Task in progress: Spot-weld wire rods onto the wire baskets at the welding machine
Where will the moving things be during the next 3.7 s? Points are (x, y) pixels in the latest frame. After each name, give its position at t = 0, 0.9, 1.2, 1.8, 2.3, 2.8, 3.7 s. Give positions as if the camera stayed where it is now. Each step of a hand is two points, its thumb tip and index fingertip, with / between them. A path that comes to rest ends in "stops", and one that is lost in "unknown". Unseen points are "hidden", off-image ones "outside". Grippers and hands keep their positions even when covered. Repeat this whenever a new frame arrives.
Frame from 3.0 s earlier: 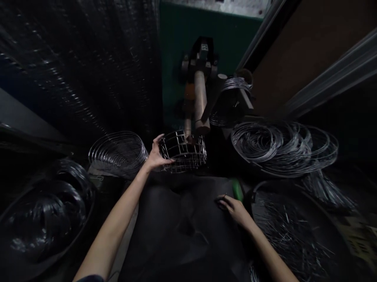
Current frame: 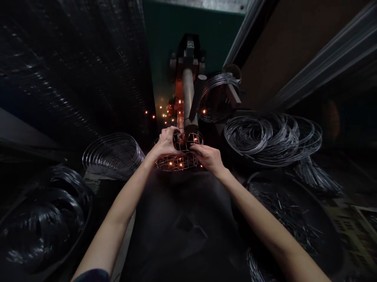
oval wire basket: (178, 150) (178, 144) (178, 145) (170, 186) (100, 149) (107, 158) (115, 152)
wire basket welding jig: (179, 153) (179, 146) (179, 146) (180, 144) (182, 166) (198, 201) (190, 188)
left hand: (184, 154)/(179, 132) (167, 126)/(170, 118) (171, 126)/(171, 126) (161, 174)/(161, 174) (104, 155)/(102, 154) (116, 168)/(120, 167) (167, 183)/(167, 178)
right hand: (191, 150)/(188, 147) (193, 123)/(189, 123) (194, 121)/(189, 121) (192, 135)/(188, 137) (196, 164)/(193, 163) (230, 179)/(218, 178) (222, 78)/(217, 80)

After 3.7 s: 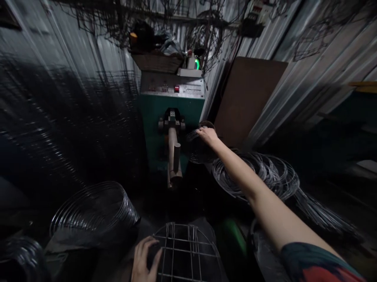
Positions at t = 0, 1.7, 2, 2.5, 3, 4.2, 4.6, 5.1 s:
wire basket welding jig: (186, 255) (198, 256) (190, 256) (188, 260) (187, 264) (178, 273) stops
oval wire grid base: (201, 145) (201, 259) (190, 261) (188, 264) (187, 264) (173, 279) stops
right hand: (201, 133)/(198, 134) (229, 247)/(222, 236) (224, 247)/(218, 235) (222, 247)/(216, 235) (223, 251)/(218, 238) unknown

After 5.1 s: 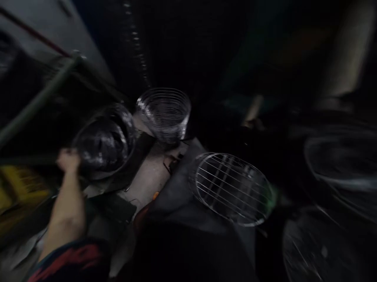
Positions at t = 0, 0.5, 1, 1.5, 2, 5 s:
wire basket welding jig: (231, 187) (239, 189) (241, 188) (233, 183) (232, 184) hidden
oval wire grid base: (233, 189) (244, 193) (248, 192) (237, 186) (235, 187) hidden
oval wire ring: hidden hidden (236, 192) (233, 185) (231, 186) hidden

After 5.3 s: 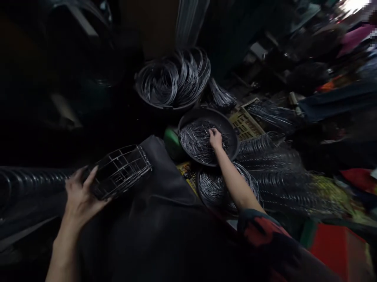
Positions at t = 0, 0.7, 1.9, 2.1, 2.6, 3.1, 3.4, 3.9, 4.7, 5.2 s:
wire basket welding jig: hidden (120, 175) (90, 162) (82, 156) (78, 156) (85, 160) (78, 157) (78, 155) (77, 156) (76, 159)
oval wire grid base: hidden (125, 183) (98, 174) (89, 170) (85, 170) (93, 175) (87, 172) (86, 171) (86, 173) (87, 175)
oval wire ring: hidden (120, 174) (89, 161) (81, 154) (77, 154) (83, 158) (76, 154) (77, 152) (75, 153) (75, 155)
right hand: (208, 131)/(206, 130) (188, 132)/(191, 137) (95, 176)/(88, 172) (89, 169)/(80, 165) (86, 169)/(76, 168) (87, 169)/(78, 167) (83, 162)/(74, 158) (81, 160)/(74, 155) (81, 159)/(74, 155) (78, 158)/(72, 154)

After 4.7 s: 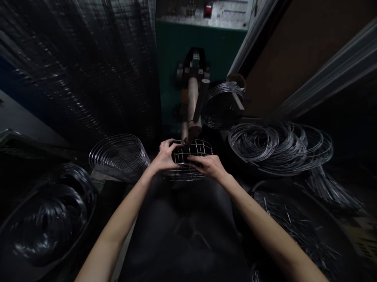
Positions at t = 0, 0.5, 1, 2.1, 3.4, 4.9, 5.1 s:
wire basket welding jig: (188, 160) (187, 161) (187, 154) (188, 164) (184, 150) (190, 168) (188, 169)
oval wire grid base: (186, 173) (185, 175) (185, 166) (185, 176) (184, 160) (191, 179) (188, 179)
oval wire ring: (189, 157) (188, 159) (187, 153) (188, 161) (184, 149) (191, 167) (188, 168)
short wire rod: hidden hidden hidden hidden hidden (231, 189) (196, 180)
left hand: (182, 168)/(182, 146) (181, 166)/(182, 145) (182, 160)/(181, 140) (181, 170)/(181, 151) (178, 150)/(179, 132) (184, 177)/(180, 156) (181, 182)/(182, 161)
right hand: (190, 164)/(187, 158) (190, 162)/(187, 157) (189, 156)/(186, 152) (191, 167)/(187, 162) (198, 146)/(197, 146) (227, 192)/(224, 184) (202, 181)/(200, 182)

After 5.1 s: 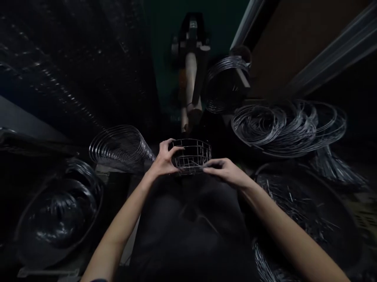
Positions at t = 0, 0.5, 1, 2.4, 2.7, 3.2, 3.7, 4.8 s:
wire basket welding jig: (190, 157) (193, 151) (193, 148) (190, 138) (188, 137) (182, 149) (199, 173) (194, 177)
oval wire grid base: (190, 166) (191, 162) (192, 158) (190, 149) (189, 145) (185, 161) (199, 182) (194, 186)
oval wire ring: (190, 155) (193, 149) (193, 146) (190, 137) (188, 135) (182, 148) (199, 171) (194, 176)
short wire rod: (199, 167) (192, 148) (192, 144) (191, 130) hidden hidden hidden hidden
left hand: (183, 169)/(183, 148) (188, 163)/(186, 140) (186, 159)/(184, 136) (183, 140)/(180, 118) (177, 151)/(164, 120) (176, 162)/(157, 136) (192, 191)/(190, 156) (183, 171)/(186, 165)
right hand: (205, 167)/(203, 168) (194, 159)/(189, 154) (195, 155)/(188, 150) (194, 131)/(195, 130) (226, 144)/(225, 143) (257, 195)/(255, 194) (262, 194)/(263, 197) (269, 197)/(272, 197)

